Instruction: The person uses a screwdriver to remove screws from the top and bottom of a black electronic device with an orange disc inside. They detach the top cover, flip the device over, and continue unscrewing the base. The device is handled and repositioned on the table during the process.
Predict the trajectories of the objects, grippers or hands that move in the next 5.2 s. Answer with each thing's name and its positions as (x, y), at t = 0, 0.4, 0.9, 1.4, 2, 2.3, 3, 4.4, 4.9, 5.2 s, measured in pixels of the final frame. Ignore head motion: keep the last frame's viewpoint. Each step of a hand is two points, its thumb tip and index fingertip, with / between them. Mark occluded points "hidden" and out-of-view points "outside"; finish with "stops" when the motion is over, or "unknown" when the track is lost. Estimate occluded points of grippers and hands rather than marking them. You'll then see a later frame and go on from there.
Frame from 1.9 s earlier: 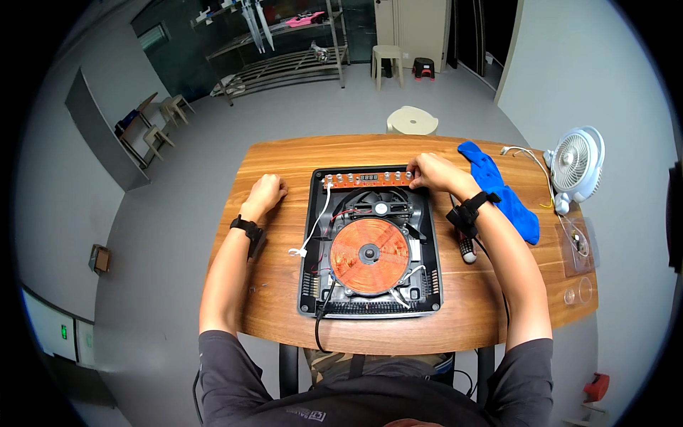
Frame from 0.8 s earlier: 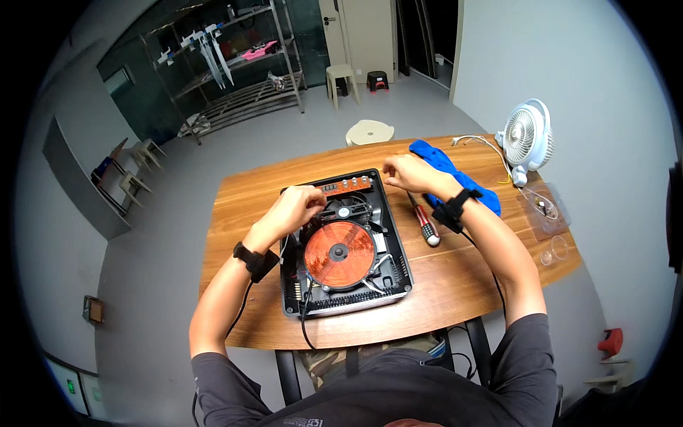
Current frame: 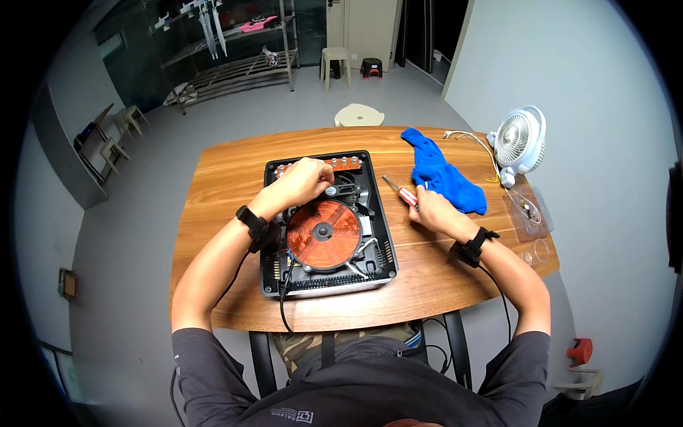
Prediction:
red-handled screwdriver: (407, 196) (389, 169) (381, 181) (381, 183) (384, 184) (384, 183) (388, 128) (361, 133) (363, 129) (370, 129)
left hand: (327, 183)/(328, 181) (328, 173)/(329, 169) (326, 180)/(329, 173) (327, 182)/(331, 176) (327, 181)/(331, 175) (329, 181)/(334, 172) (327, 172)/(333, 153) (331, 172)/(330, 163) stops
right hand: (413, 206)/(421, 196) (414, 181)/(413, 165) (406, 189)/(400, 173) (405, 191)/(402, 178) (405, 193)/(402, 179) (403, 193)/(401, 178) (397, 127)/(404, 114) (369, 129)/(376, 115) (358, 119)/(381, 120) (359, 111)/(374, 104)

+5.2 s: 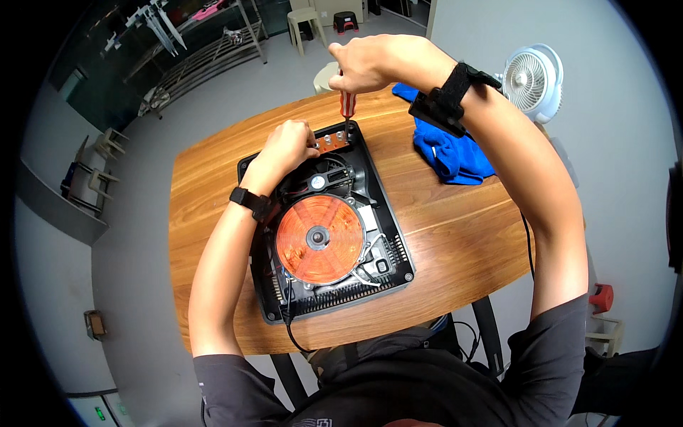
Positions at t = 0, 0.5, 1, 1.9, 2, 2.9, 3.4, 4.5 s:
right hand: (333, 76)/(351, 63) (313, 83)/(336, 77) (312, 80)/(351, 78) (319, 84)/(340, 85) (319, 85)/(341, 87) (321, 88)/(336, 78) (324, 93)/(332, 79) (337, 97)/(341, 77)

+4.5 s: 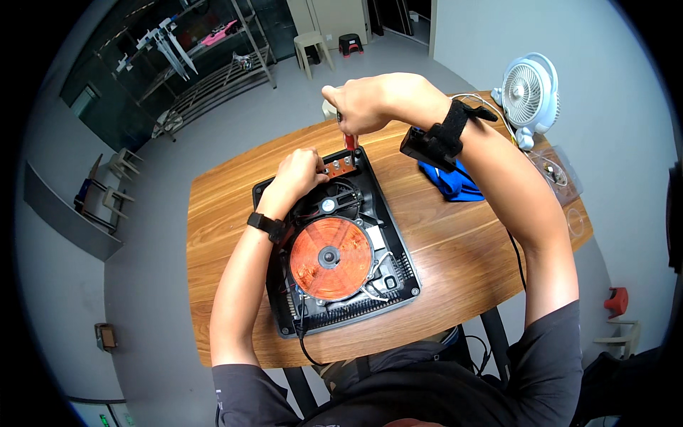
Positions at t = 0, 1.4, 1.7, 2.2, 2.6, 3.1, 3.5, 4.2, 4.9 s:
left hand: (323, 179)/(317, 171) (323, 179)/(318, 171) (325, 178)/(319, 169) (325, 180)/(320, 170) (324, 179)/(322, 163) (232, 247)/(233, 239) (231, 250)/(230, 244) (232, 223)/(232, 219) (229, 223)/(228, 221)
right hand: (340, 125)/(343, 105) (329, 127)/(355, 130) (333, 124)/(357, 119) (346, 130)/(363, 128) (345, 131)/(359, 126) (351, 122)/(359, 113) (350, 123)/(358, 114) (345, 127)/(356, 121) (349, 130)/(356, 125)

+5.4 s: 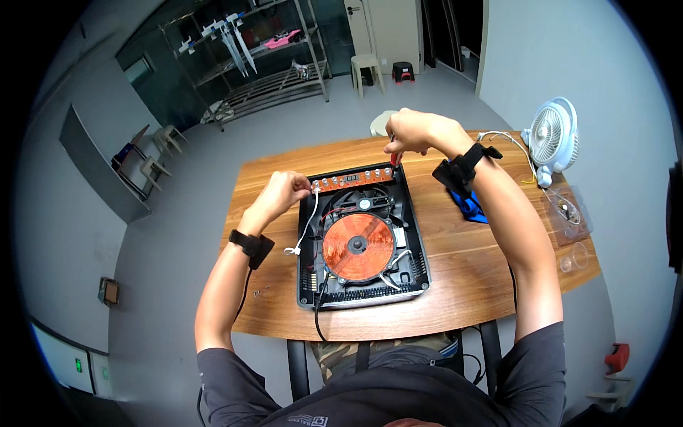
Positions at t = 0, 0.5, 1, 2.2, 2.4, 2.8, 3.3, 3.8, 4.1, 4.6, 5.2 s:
red-handled screwdriver: (396, 156) (383, 141) (366, 162) (365, 169) (367, 166) (371, 166) (405, 137) (402, 141) (396, 144) (395, 143) (391, 142)
left hand: (307, 192)/(307, 187) (318, 193)/(318, 188) (334, 192)/(335, 186) (340, 201)/(340, 192) (342, 200)/(341, 190) (343, 203)/(345, 186) (351, 181)/(353, 172) (356, 187)/(360, 178) stops
right hand: (391, 150)/(404, 146) (376, 134)/(390, 127) (371, 155)/(377, 145) (368, 160)/(378, 149) (372, 155)/(381, 148) (376, 154)/(385, 149) (405, 128)/(417, 122) (396, 133)/(409, 125) (390, 135)/(403, 128) (387, 133)/(402, 127) (376, 127)/(394, 126)

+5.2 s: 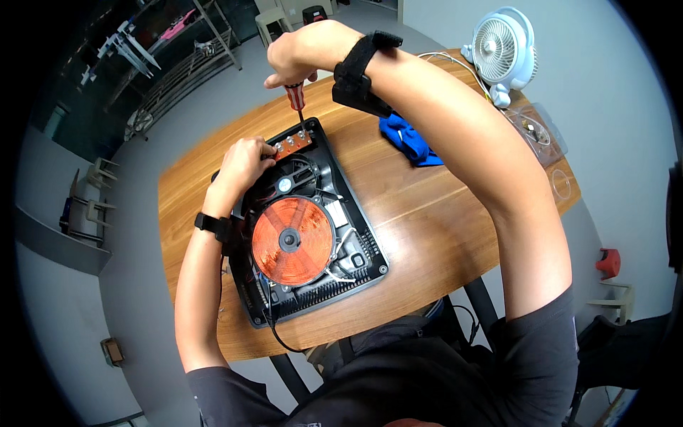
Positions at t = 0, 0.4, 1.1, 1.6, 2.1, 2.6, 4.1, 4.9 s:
right hand: (271, 88)/(295, 77) (264, 85)/(290, 83) (266, 81)/(279, 87) (272, 82)/(274, 81) (275, 81)/(270, 80) (268, 85)/(265, 70) (272, 79)/(275, 71) (282, 85)/(280, 79)

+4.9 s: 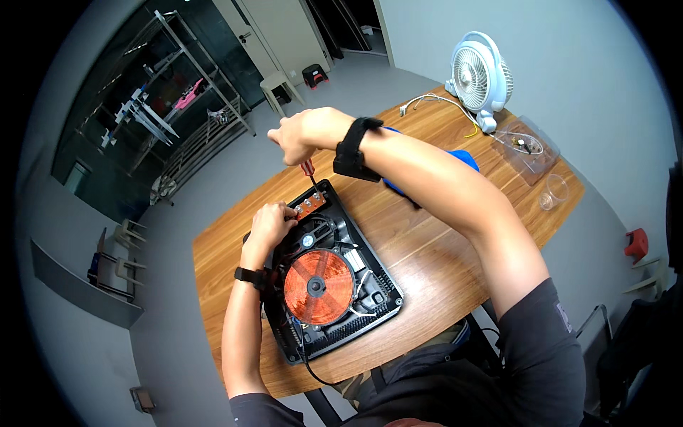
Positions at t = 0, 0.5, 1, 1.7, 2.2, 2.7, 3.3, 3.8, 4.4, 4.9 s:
left hand: (293, 224)/(293, 216) (295, 223)/(295, 214) (295, 223)/(295, 214) (294, 223)/(295, 214) (295, 223)/(295, 215) (296, 223)/(296, 215) (296, 222)/(296, 214) (285, 228)/(289, 215) (263, 309)/(259, 301) (276, 316)/(276, 307)
right hand: (294, 154)/(291, 148) (283, 154)/(292, 147) (291, 149)/(288, 144) (282, 162)/(285, 145) (288, 164)/(304, 151) (288, 162)/(301, 149) (295, 157)/(296, 139) (295, 154)/(299, 149) (294, 152)/(295, 134) (296, 155)/(301, 142)

